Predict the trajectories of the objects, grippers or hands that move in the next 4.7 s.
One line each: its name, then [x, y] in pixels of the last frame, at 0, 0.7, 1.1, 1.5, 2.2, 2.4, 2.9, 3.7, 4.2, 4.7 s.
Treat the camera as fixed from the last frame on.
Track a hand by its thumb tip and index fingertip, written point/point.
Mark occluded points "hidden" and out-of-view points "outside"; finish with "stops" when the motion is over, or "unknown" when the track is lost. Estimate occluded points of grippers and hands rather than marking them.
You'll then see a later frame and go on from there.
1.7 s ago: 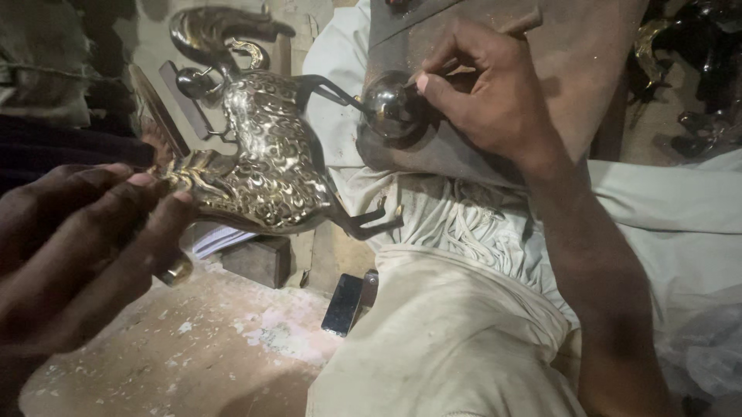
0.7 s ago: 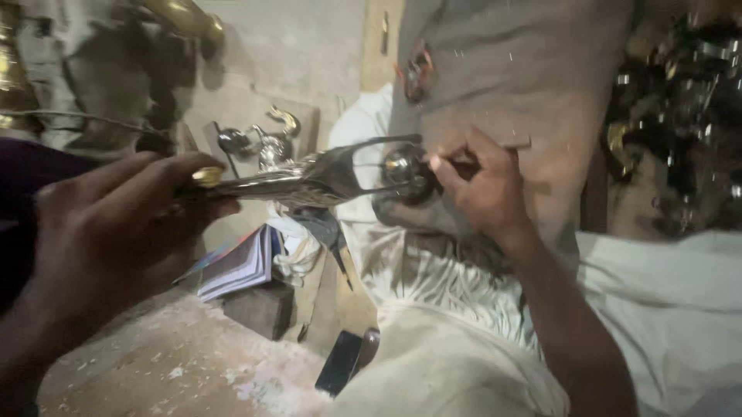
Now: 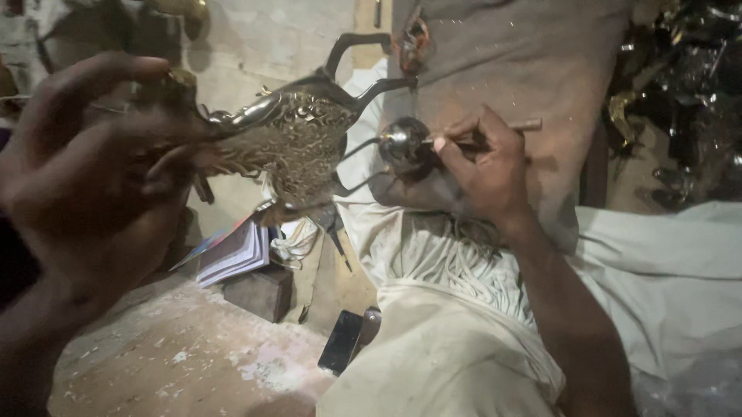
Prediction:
engraved metal horse figurine on a ball: [301, 141] [305, 148] [293, 152] [285, 152] [285, 148] [283, 143] [286, 151] [285, 162] [292, 166] [292, 161]
thin metal engraving tool: [482, 133] [480, 121] [474, 113] [473, 113] [478, 121] [478, 124] [479, 131] [479, 141] [478, 149] [476, 157]
left hand: [212, 140]/[189, 113] [174, 187]/[198, 153] [185, 210]/[195, 171] [177, 191]/[195, 165] [196, 195]/[186, 142] [189, 208]/[193, 153] [184, 213]/[180, 174] [202, 197]/[187, 180] [198, 194]/[187, 197] [199, 178]/[183, 193]
right hand: [441, 140]/[452, 136] [436, 133]/[451, 120] [429, 126]/[441, 119] [426, 127]/[439, 123] [431, 133]/[443, 129] [432, 134]/[444, 131] [433, 136]/[445, 135] [438, 142]/[446, 140] [434, 146]/[443, 145] [433, 153]/[441, 150]

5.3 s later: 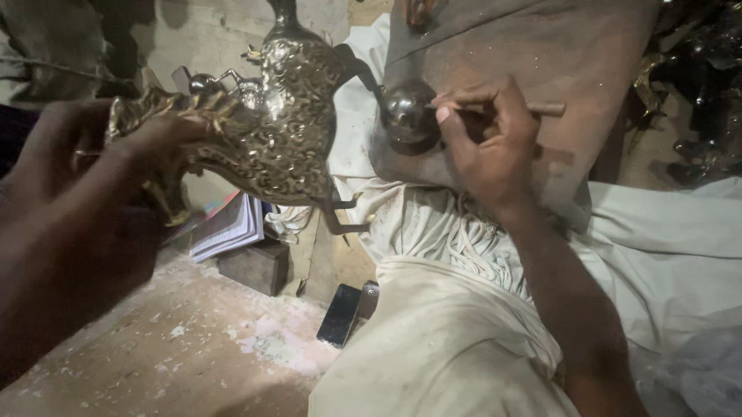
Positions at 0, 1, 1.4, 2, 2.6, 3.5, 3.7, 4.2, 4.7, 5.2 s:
engraved metal horse figurine on a ball: [292, 122] [297, 138] [294, 130] [300, 125] [310, 117] [314, 100] [319, 93] [314, 125] [305, 131] [301, 123]
thin metal engraving tool: [496, 108] [481, 65] [484, 79] [490, 104] [489, 124] [491, 131] [501, 107] [500, 83] [492, 76] [496, 85]
left hand: [198, 204]/[195, 125] [191, 195]/[199, 155] [176, 194]/[184, 143] [196, 147]/[186, 116] [216, 132]/[184, 100] [226, 101]/[199, 105] [221, 112]/[207, 60] [194, 131]/[204, 94] [200, 140]/[188, 114] [168, 138]/[184, 115]
right hand: [445, 109]/[460, 101] [428, 85]/[446, 78] [431, 98]/[446, 91] [440, 111]/[454, 106] [441, 120]/[458, 119] [444, 122]/[460, 120] [452, 102]/[471, 99] [446, 102]/[467, 89] [440, 95]/[456, 90] [442, 101]/[457, 96]

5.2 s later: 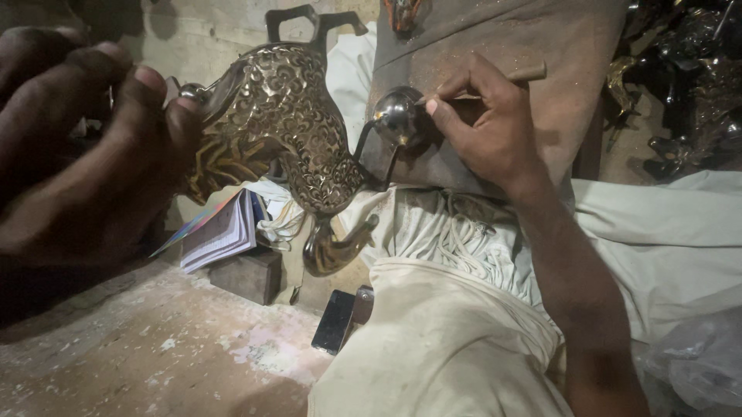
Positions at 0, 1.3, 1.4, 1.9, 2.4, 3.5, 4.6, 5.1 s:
engraved metal horse figurine on a ball: [297, 123] [283, 132] [283, 131] [290, 135] [290, 136] [295, 145] [283, 124] [286, 125]
thin metal engraving tool: [481, 87] [478, 120] [478, 122] [480, 131] [472, 140] [516, 121] [482, 127] [480, 122]
left hand: [165, 139]/[183, 115] [170, 182]/[158, 176] [172, 183]/[156, 176] [192, 189]/[166, 170] [193, 186]/[178, 193] [224, 181]/[220, 153] [272, 112]/[286, 82] [272, 117]/[279, 88]
right hand: [431, 104]/[445, 98] [432, 119]/[445, 116] [432, 120]/[445, 118] [437, 129]/[441, 119] [424, 131]/[437, 125] [469, 124]/[492, 116] [438, 126]/[450, 118] [435, 118]/[452, 113]

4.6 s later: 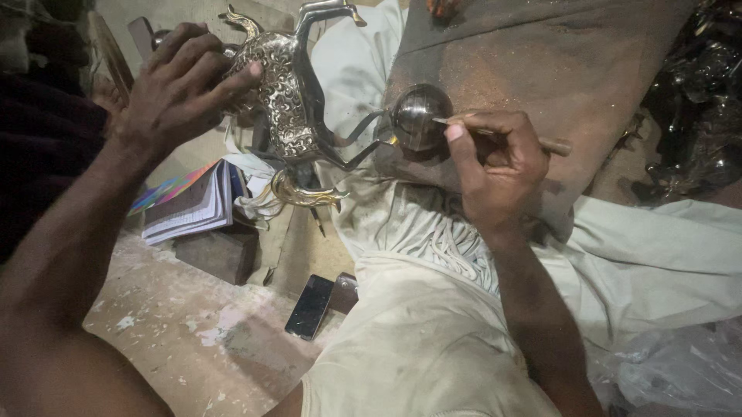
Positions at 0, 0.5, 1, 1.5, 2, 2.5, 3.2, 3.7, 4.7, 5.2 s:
engraved metal horse figurine on a ball: [284, 98] [287, 100] [288, 99] [291, 98] [293, 101] [294, 109] [297, 118] [300, 122] [288, 92] [285, 108]
thin metal engraving tool: [501, 133] [500, 128] [497, 135] [498, 128] [498, 135] [502, 133] [503, 144] [505, 138] [519, 98] [513, 120]
left hand: [270, 82]/[294, 52] [270, 88]/[286, 57] [275, 88]/[294, 56] [268, 83]/[294, 55] [265, 88]/[293, 55] [252, 104]/[294, 63] [244, 123]/[291, 77] [243, 133]/[291, 86] [280, 101]/[261, 79] [280, 119]/[269, 88]
right hand: [455, 124]/[469, 119] [454, 116]/[472, 114] [449, 123]/[462, 119] [454, 122]/[470, 118] [449, 128]/[464, 126] [455, 124]/[467, 122] [456, 133]/[466, 134] [456, 132]/[466, 133] [467, 88]/[493, 79] [467, 117]/[491, 113]

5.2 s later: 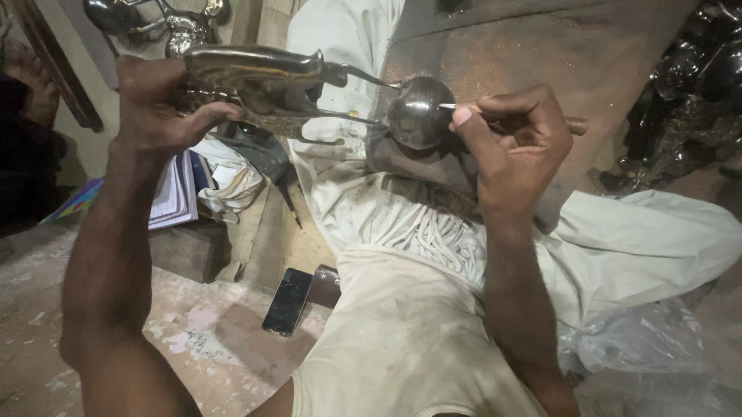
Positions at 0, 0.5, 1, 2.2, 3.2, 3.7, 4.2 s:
thin metal engraving tool: [512, 116] [514, 120] [517, 124] [513, 142] [523, 114] [503, 132] [509, 99]
left hand: [260, 108]/[244, 71] [254, 100]/[232, 71] [255, 105]/[227, 78] [251, 90]/[229, 91] [216, 151]/[222, 74] [190, 112]/[220, 90] [187, 99]/[218, 91]
right hand: [465, 110]/[490, 107] [467, 112]/[488, 116] [472, 120]/[492, 119] [466, 133]/[484, 130] [476, 105]/[502, 105] [452, 122]/[478, 121] [453, 92]/[478, 91]

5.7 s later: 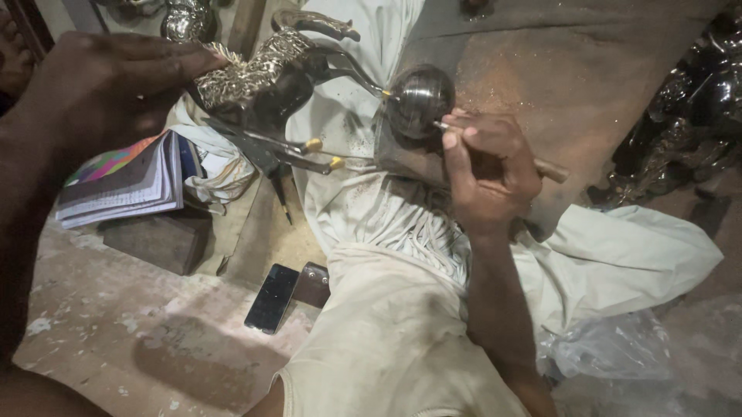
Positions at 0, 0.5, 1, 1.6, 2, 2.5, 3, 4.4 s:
engraved metal horse figurine on a ball: [264, 87] [263, 84] [249, 37] [250, 53] [252, 52] [257, 58] [259, 60] [288, 53]
thin metal engraving tool: [501, 149] [502, 146] [517, 114] [510, 129] [506, 140] [503, 138] [491, 159] [519, 142]
left hand: [178, 93]/[220, 62] [185, 97]/[222, 63] [182, 38]/outside [197, 62]/outside [204, 62]/outside [196, 62]/outside [208, 49]/outside [209, 20]/outside
right hand: [456, 131]/[471, 132] [454, 132]/[466, 134] [471, 102]/[497, 99] [462, 114]/[485, 114] [464, 129]/[482, 129] [460, 129]/[478, 128] [444, 141]/[462, 144] [480, 122]/[505, 120]

